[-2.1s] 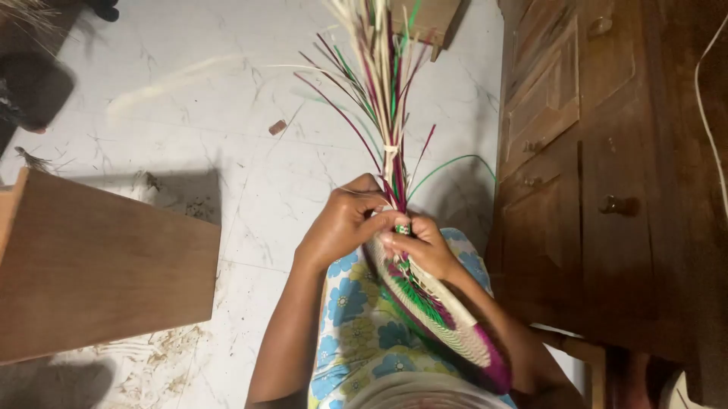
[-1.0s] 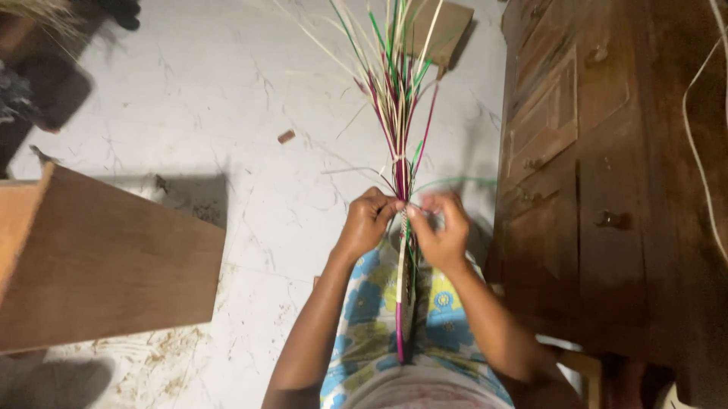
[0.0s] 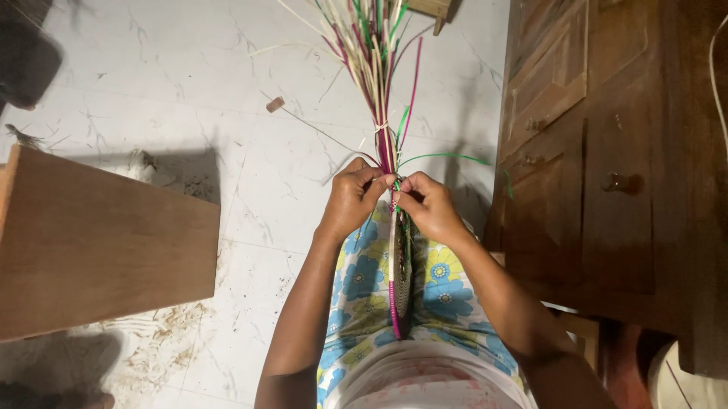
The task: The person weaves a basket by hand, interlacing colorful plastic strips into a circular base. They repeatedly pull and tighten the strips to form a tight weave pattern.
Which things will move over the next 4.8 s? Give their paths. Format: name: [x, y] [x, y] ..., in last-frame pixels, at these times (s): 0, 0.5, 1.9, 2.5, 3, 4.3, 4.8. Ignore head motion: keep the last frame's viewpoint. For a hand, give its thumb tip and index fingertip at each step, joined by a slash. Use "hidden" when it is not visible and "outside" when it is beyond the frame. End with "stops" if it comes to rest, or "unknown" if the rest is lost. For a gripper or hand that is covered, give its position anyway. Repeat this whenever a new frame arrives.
woven basket with loose colorful strips: [398, 242] [398, 238] [390, 241] [404, 243] [410, 243] [422, 257] [426, 262]
left hand: [392, 180]/[386, 182] [396, 183]/[384, 181] [377, 171]/[366, 183] [388, 166]/[380, 164] [395, 163]/[391, 160] [407, 173]/[401, 182] [421, 179]/[407, 186]
right hand: [395, 195]/[401, 192] [407, 152]/[398, 149] [382, 201]/[373, 192] [385, 205]/[402, 196] [391, 146]/[401, 147] [415, 149]/[413, 140] [428, 203]/[430, 209]

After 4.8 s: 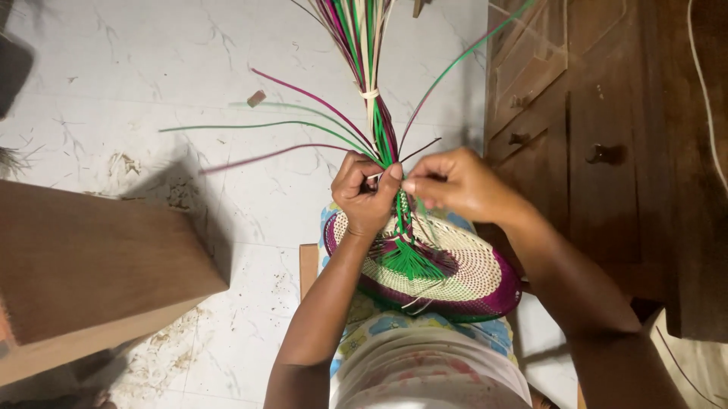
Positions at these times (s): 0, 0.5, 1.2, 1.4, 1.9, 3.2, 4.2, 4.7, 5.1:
woven basket with loose colorful strips: [411, 248] [420, 257] [376, 227] [380, 234] [380, 233] [378, 233] [373, 229] [383, 231] [393, 236]
left hand: [400, 165]/[386, 172] [404, 174]/[387, 191] [365, 144]/[360, 140] [368, 151]/[364, 148] [361, 152]/[363, 160] [359, 149]/[348, 174] [352, 155]/[335, 174] [356, 155]/[346, 144] [375, 159]/[367, 151]
right hand: [408, 188]/[411, 194] [507, 124]/[476, 138] [356, 150]/[359, 153] [360, 149]/[359, 160] [354, 135]/[354, 106] [370, 155]/[371, 149] [353, 172]/[347, 161] [360, 183]/[369, 175] [377, 188]/[387, 185]

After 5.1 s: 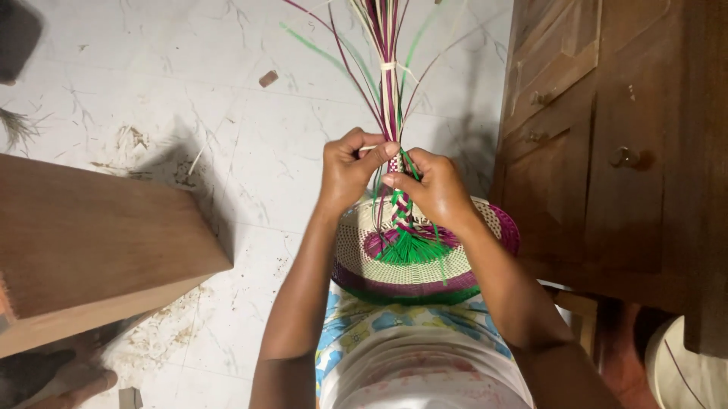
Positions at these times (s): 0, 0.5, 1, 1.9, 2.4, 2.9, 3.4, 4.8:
woven basket with loose colorful strips: [407, 229] [410, 240] [418, 239] [418, 259] [401, 232] [391, 233] [392, 226] [393, 227]
left hand: [395, 148]/[387, 139] [407, 150]/[394, 148] [420, 164]/[405, 151] [403, 174]/[390, 176] [386, 126]/[375, 129] [388, 138]/[378, 150] [386, 137]/[384, 148] [387, 141]/[377, 154]
right hand: [394, 179]/[405, 176] [385, 227]/[392, 229] [433, 134]/[430, 139] [375, 201]/[374, 205] [378, 126]/[376, 131] [379, 148]/[383, 145] [380, 129]/[392, 100] [389, 121]/[392, 93]

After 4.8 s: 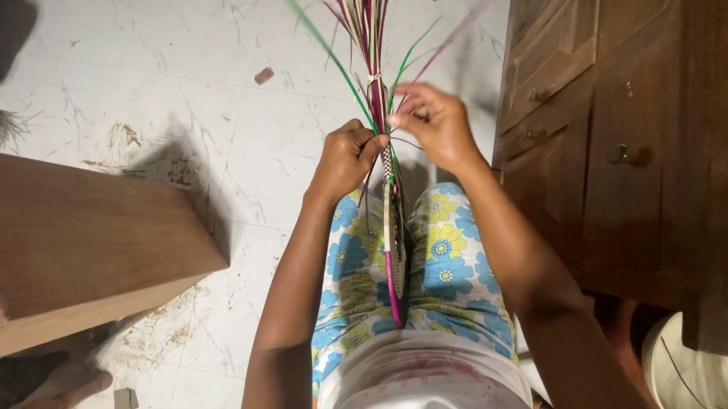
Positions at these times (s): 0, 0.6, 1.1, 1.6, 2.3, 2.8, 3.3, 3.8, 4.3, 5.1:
woven basket with loose colorful strips: [392, 227] [389, 229] [394, 228] [382, 229] [405, 227] [407, 231] [417, 234] [416, 237] [431, 247] [423, 247]
left hand: [386, 140]/[376, 153] [382, 140]/[366, 152] [394, 147]/[377, 147] [364, 128]/[354, 148] [400, 135]/[392, 135] [401, 142]/[394, 142] [424, 150]/[410, 149] [421, 149]/[402, 154] [454, 171]/[422, 180] [416, 157]/[405, 151]
right hand: [388, 120]/[392, 92] [389, 154]/[390, 154] [388, 93]/[385, 99] [367, 164]/[379, 163] [397, 148]/[428, 103] [402, 198]/[400, 191] [416, 106]/[414, 105] [429, 246]/[436, 242] [488, 127]/[482, 148] [388, 178]/[397, 195]

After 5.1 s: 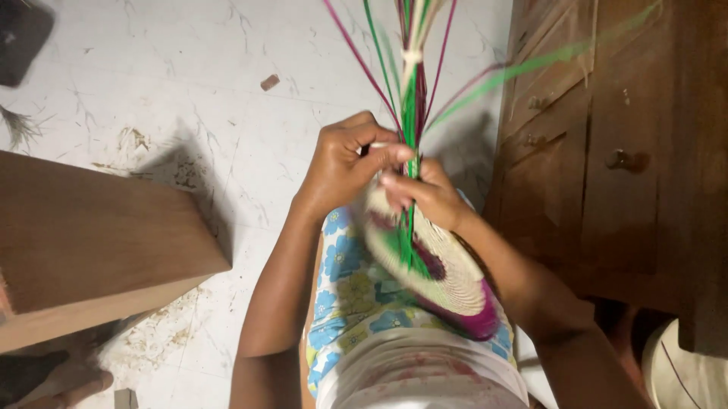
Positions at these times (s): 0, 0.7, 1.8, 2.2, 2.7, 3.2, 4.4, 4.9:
woven basket with loose colorful strips: [419, 244] [400, 226] [398, 225] [395, 225] [392, 225] [388, 229] [405, 228] [406, 226]
left hand: [412, 155]/[402, 149] [389, 152]/[379, 156] [387, 157]/[379, 156] [380, 148]/[370, 167] [380, 157]/[363, 166] [368, 154]/[350, 177] [408, 150]/[396, 139] [407, 145]/[397, 145]
right hand: [386, 177]/[395, 194] [385, 156]/[399, 139] [384, 157]/[382, 165] [390, 195]/[391, 195] [385, 141]/[384, 158] [366, 181]/[355, 155] [430, 116]/[438, 98] [406, 69]/[412, 76]

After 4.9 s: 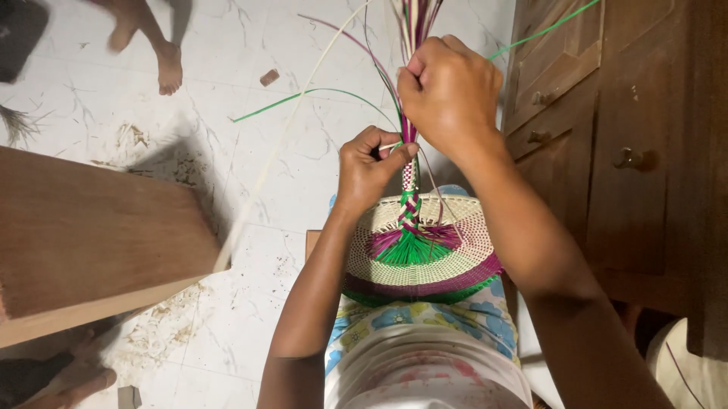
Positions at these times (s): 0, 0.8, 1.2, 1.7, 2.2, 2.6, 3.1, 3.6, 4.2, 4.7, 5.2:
woven basket with loose colorful strips: [411, 231] [409, 228] [414, 232] [413, 232] [423, 247] [436, 261] [420, 254] [393, 240] stops
left hand: [412, 148]/[402, 148] [406, 142]/[402, 144] [421, 155]/[407, 145] [412, 142]/[403, 150] [431, 162]/[418, 172] [437, 177]/[413, 192] [398, 154]/[379, 163] [392, 149]/[386, 152] [385, 142]/[388, 148] [384, 146]/[379, 149] [388, 146]/[381, 152]
right hand: [411, 71]/[418, 78] [415, 161]/[417, 155] [432, 117]/[428, 126] [448, 163]/[457, 165] [437, 189]/[433, 188] [512, 184]/[523, 169] [372, 180]/[367, 170] [383, 154]/[383, 156] [384, 134]/[386, 132] [396, 173]/[395, 168] [411, 137]/[413, 131]

